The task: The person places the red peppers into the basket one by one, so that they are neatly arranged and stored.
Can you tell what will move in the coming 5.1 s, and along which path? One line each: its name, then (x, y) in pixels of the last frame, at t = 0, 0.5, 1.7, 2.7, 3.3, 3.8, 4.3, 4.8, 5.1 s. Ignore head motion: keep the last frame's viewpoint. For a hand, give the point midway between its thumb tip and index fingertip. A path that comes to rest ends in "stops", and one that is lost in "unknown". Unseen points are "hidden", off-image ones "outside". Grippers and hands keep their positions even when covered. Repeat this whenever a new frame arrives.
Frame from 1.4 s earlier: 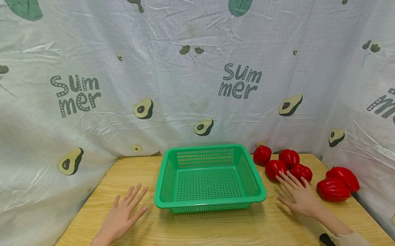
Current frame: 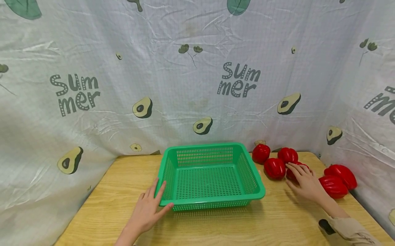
red bell pepper: (275, 169) (275, 169) (274, 170) (278, 177) (278, 178) (274, 175) (270, 168) (256, 160) (246, 156)
right hand: (284, 174) (278, 167) (271, 163) (270, 176) (271, 177) (267, 174) (263, 167) (249, 160) (239, 156)

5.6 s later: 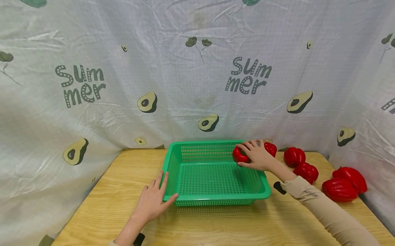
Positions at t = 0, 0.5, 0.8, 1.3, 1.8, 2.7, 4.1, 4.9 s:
red bell pepper: (243, 155) (239, 156) (238, 158) (236, 160) stops
red bell pepper: (269, 150) (269, 150) (269, 150) (269, 150) (269, 150) (269, 150) (266, 153) (270, 160)
right hand: (234, 155) (231, 156) (229, 158) (229, 160) (229, 160) (249, 151) (259, 154) (265, 159)

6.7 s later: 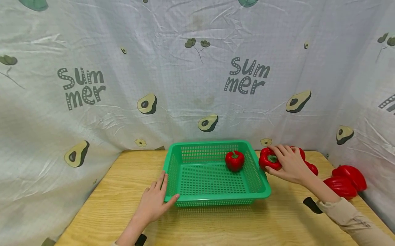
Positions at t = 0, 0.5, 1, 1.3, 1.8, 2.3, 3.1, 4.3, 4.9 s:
red bell pepper: (271, 159) (258, 160) (247, 167) (244, 170) (242, 173) stops
right hand: (264, 157) (252, 158) (240, 164) (237, 169) (235, 172) (235, 173) (245, 168) (294, 173) (297, 173)

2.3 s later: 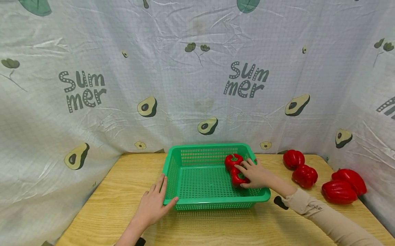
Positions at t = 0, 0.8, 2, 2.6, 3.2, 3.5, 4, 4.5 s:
red bell pepper: (305, 176) (305, 176) (303, 176) (304, 175) (306, 179) (304, 179) (287, 166) (261, 153)
right hand: (235, 176) (244, 171) (294, 176) (297, 176) (300, 179) (297, 180) (281, 165) (255, 151)

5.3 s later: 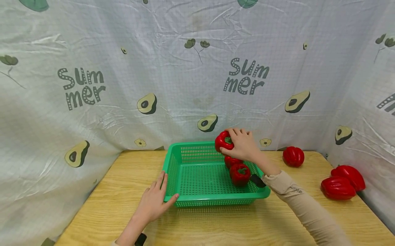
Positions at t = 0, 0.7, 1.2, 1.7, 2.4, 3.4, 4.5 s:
red bell pepper: (226, 142) (218, 151) (215, 157) (215, 159) stops
right hand: (220, 139) (212, 149) (210, 154) (208, 157) (210, 159) (226, 155) (306, 170)

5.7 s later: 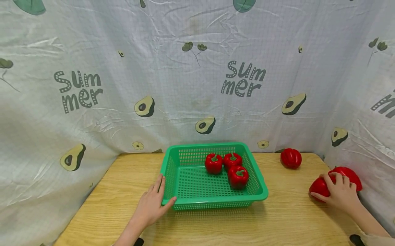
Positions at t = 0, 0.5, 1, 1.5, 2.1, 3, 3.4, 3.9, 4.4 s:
red bell pepper: (325, 189) (317, 188) (292, 172) (263, 162) (233, 168) (217, 174) (218, 176) stops
right hand: (314, 186) (304, 183) (281, 169) (251, 162) (222, 169) (211, 178) (211, 179) (216, 170) (262, 158)

